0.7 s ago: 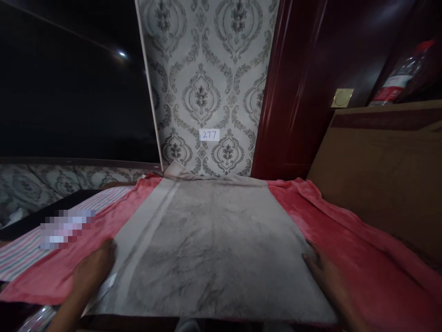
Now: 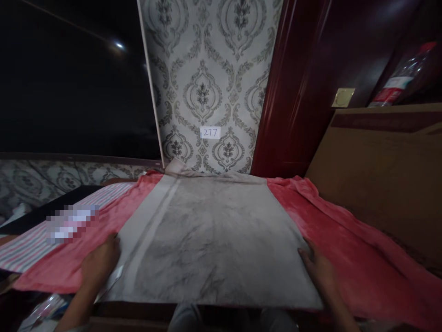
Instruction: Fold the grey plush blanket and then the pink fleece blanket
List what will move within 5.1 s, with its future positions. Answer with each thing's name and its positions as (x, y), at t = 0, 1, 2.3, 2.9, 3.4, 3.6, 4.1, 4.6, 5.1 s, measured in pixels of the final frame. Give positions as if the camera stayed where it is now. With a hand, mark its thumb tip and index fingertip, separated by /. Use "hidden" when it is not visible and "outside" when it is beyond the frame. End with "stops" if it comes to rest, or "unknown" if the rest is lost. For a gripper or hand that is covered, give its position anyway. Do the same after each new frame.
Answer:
left hand: (116, 238)/(113, 238) (150, 204)/(145, 198) unknown
right hand: (300, 247)/(303, 239) (282, 210)/(283, 207) (266, 197)/(270, 196) (242, 177)/(240, 174) (239, 194)/(238, 194) (241, 189)/(243, 183) (247, 188)/(245, 189) (242, 189)/(239, 178) (237, 188)/(234, 188)

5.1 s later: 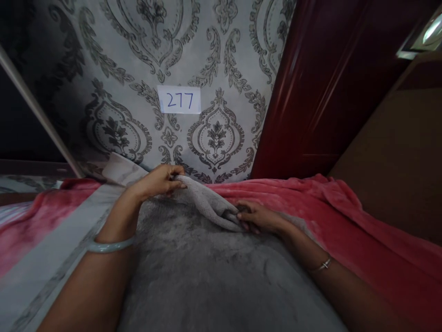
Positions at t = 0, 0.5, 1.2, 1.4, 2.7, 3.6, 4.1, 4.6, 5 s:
grey plush blanket: (196, 265) (197, 260) (199, 258) (199, 254) (201, 256) (192, 255) (195, 250) (191, 257) (193, 265)
left hand: (187, 187)/(180, 184) (188, 181)/(191, 166) (202, 197)/(207, 187) (202, 196)/(206, 185) (184, 190)/(181, 190) (142, 191)/(145, 194) (104, 199)/(93, 198) (114, 187)/(112, 191) (168, 198)/(167, 195)
right hand: (235, 214)/(229, 208) (254, 190)/(253, 172) (253, 193)/(251, 184) (257, 188)/(261, 182) (277, 174)/(281, 172) (243, 202)/(244, 200) (243, 202)/(246, 204) (242, 201)/(243, 198) (236, 207)/(234, 195)

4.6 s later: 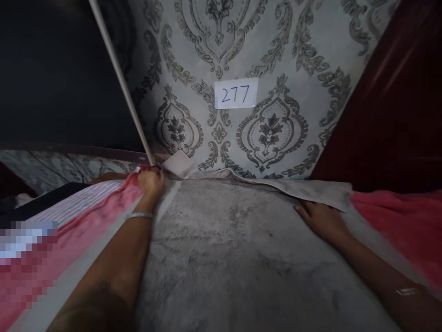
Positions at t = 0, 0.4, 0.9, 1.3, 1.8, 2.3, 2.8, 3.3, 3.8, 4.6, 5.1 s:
grey plush blanket: (231, 251) (233, 259) (233, 259) (233, 259) (233, 259) (236, 275) (233, 291) (227, 295) stops
left hand: (172, 173)/(170, 177) (213, 189)/(212, 186) (198, 200)/(201, 191) (103, 262)/(115, 239) outside/(106, 311) outside outside (155, 327)/(168, 271) outside/(206, 283) outside/(204, 282) outside/(205, 294)
right hand: (296, 206)/(296, 203) (287, 211)/(284, 197) (299, 214)/(299, 202) outside outside unknown

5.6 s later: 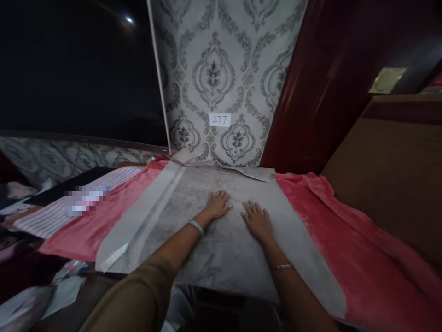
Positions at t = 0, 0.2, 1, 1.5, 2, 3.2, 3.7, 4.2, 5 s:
left hand: (232, 205)/(230, 196) (219, 201)/(219, 192) (169, 189)/(169, 184) (165, 189)/(169, 185) (165, 187)/(168, 183) (165, 188)/(167, 184) (165, 189)/(169, 185) (166, 187)/(169, 184) (163, 218)/(165, 207)
right hand: (243, 213)/(243, 203) (243, 214)/(243, 204) (244, 212)/(244, 205) (169, 194)/(169, 188) (256, 194)/(261, 189) (261, 187)/(265, 184) (197, 195)/(197, 185) (235, 203)/(239, 196) (171, 234)/(175, 217)

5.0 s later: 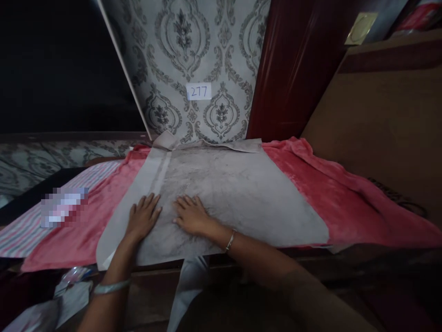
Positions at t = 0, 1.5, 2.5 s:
left hand: (159, 207)/(159, 196) (188, 230)/(189, 215) (166, 214)/(162, 203)
right hand: (172, 219)/(172, 203) (250, 222)/(245, 209) (303, 222)/(306, 211)

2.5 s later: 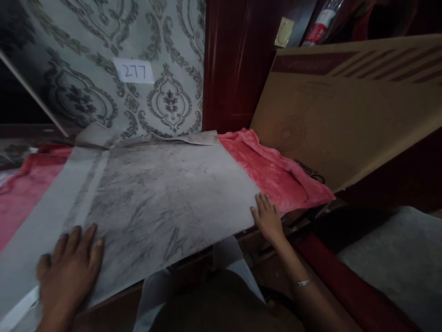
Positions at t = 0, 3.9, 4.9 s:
grey plush blanket: (157, 198) (166, 213) (171, 201)
left hand: (99, 239)/(94, 224) outside (85, 156)/(81, 165)
right hand: (253, 207)/(255, 196) (254, 194)/(252, 188) (201, 159)/(204, 158)

